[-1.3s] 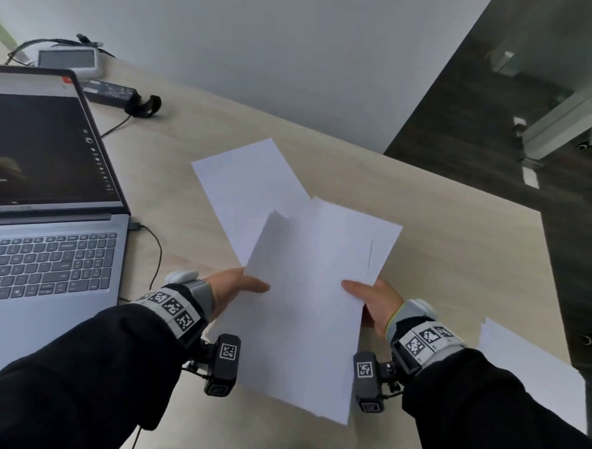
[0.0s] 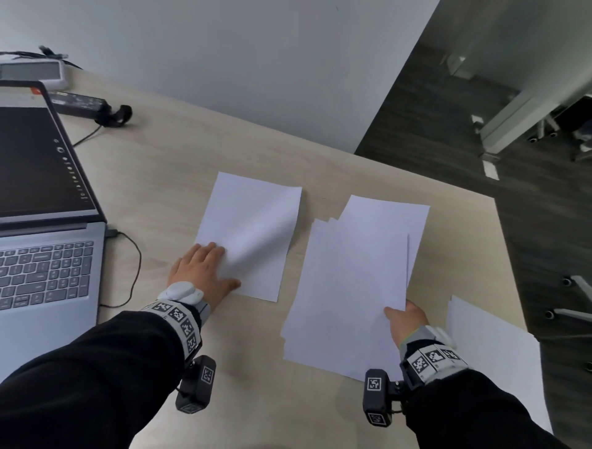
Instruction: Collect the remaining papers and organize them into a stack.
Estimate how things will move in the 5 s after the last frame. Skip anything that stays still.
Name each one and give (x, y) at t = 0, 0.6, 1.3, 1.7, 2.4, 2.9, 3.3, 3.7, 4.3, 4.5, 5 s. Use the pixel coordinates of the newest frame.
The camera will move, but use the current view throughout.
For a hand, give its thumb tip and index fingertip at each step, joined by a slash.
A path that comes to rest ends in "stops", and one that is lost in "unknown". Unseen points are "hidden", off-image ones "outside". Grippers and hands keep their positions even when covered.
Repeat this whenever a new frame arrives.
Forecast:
bunch of white papers: (353, 289) (331, 318) (380, 332) (458, 316) (477, 368) (468, 357) (490, 406) (501, 410) (506, 411) (525, 424) (544, 392)
single white paper sheet: (250, 236) (320, 296) hidden hidden hidden hidden hidden hidden hidden hidden hidden
left hand: (238, 276)/(220, 243) (293, 348)/(287, 299) (341, 308)/(325, 290) (397, 310)/(397, 290) (423, 351)/(416, 307) (404, 334)/(425, 339) (445, 371)/(452, 372) (468, 374)/(442, 353) (471, 385)/(482, 389) (482, 394)/(501, 397) (528, 361)/(487, 333)
right hand: (388, 311)/(384, 304) (371, 304)/(365, 315) (400, 373)/(396, 352) (487, 364)/(474, 348) (502, 400)/(521, 400) (503, 390)/(494, 389) (538, 424)/(532, 406) (558, 435)/(551, 422) (550, 427)/(539, 424) (554, 447)/(546, 438) (587, 426)/(588, 405)

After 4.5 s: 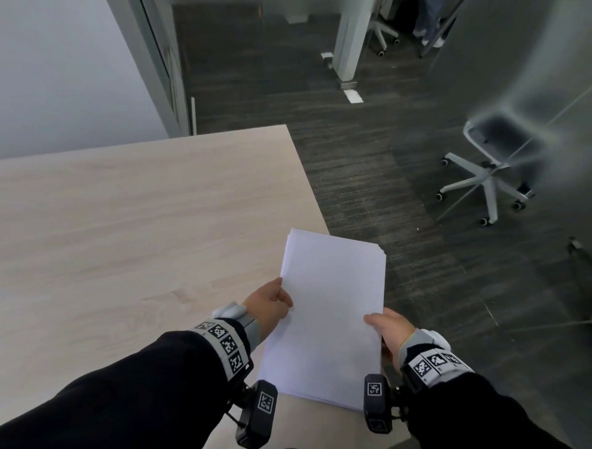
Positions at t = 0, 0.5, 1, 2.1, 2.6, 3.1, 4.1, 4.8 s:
bunch of white papers: (328, 317) (307, 284) (257, 265) (252, 281) (237, 319) (230, 300) (235, 296) (232, 282)
left hand: (276, 313)/(288, 307) (273, 265)/(260, 256) (213, 281)/(218, 259) (214, 319)/(215, 295) (209, 323)/(205, 313) (200, 309)/(175, 301) (208, 376)/(209, 313) (187, 353)/(185, 304)
right hand: (365, 321)/(363, 316) (349, 294)/(342, 275) (285, 289)/(288, 270) (264, 312)/(279, 298) (255, 313)/(265, 298) (258, 291)/(269, 291) (255, 233)/(261, 218) (275, 239)/(268, 218)

